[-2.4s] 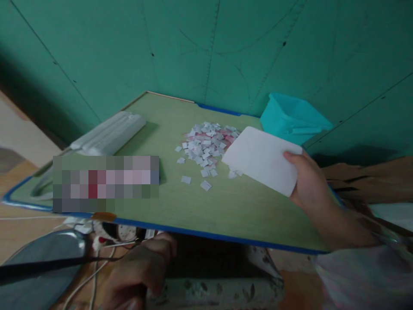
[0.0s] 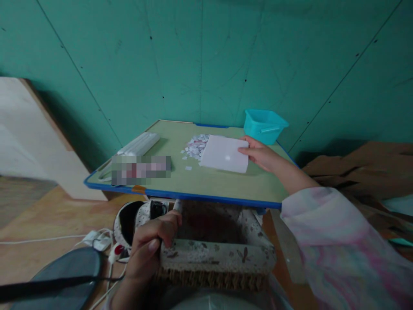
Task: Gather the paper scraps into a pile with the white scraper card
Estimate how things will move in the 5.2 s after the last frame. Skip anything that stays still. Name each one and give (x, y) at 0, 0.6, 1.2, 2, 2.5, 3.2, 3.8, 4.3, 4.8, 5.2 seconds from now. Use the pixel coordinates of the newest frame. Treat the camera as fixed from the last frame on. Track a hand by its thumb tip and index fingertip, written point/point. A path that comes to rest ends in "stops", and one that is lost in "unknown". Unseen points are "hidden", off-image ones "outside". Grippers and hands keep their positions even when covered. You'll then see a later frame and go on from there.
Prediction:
white scraper card: (225, 154) (232, 153) (242, 153) (250, 147) (246, 141) (236, 147) (231, 148) (231, 148) (232, 146) (233, 150)
pile of paper scraps: (196, 148) (196, 148) (196, 148) (196, 148) (196, 148) (196, 148) (196, 148) (196, 148) (196, 148) (204, 143)
patterned dustpan with brush: (216, 241) (215, 229) (217, 216) (220, 223) (220, 224) (223, 221) stops
left hand: (157, 241)/(167, 252) (158, 231)/(168, 241) (166, 218)/(174, 230) (167, 222)/(175, 232) (167, 225)/(176, 235) (174, 219)/(182, 231) (176, 225)/(181, 236) (179, 223)/(182, 235) stops
right hand: (235, 151)/(236, 145) (239, 147)/(238, 143) (250, 147)/(251, 145) (262, 141)/(263, 140) (257, 134)/(258, 130) (246, 142)/(246, 138) (240, 143)/(239, 138) (240, 144)/(238, 138) (241, 143)/(239, 137) (242, 145)/(237, 140)

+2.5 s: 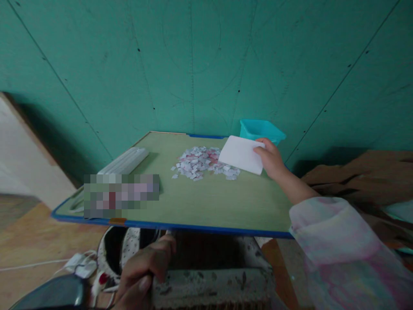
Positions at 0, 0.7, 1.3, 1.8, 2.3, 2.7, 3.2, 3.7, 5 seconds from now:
white scraper card: (242, 155) (231, 162) (226, 163) (226, 163) (227, 161) (228, 167) (227, 168) (226, 169) (223, 176)
left hand: (142, 282)/(157, 288) (153, 271)/(166, 281) (154, 283)/(164, 289) (157, 281)/(165, 288) (155, 280)/(164, 289) (157, 276)/(166, 285) (157, 276)/(165, 286) (156, 273)/(165, 282) (159, 274)/(167, 283)
right hand: (253, 148)/(254, 144) (241, 158)/(241, 153) (236, 158)/(234, 152) (235, 159)/(233, 152) (236, 159)/(234, 151) (237, 161)/(231, 156) (236, 163)/(232, 158) (236, 164)/(233, 157) (231, 169)/(231, 161)

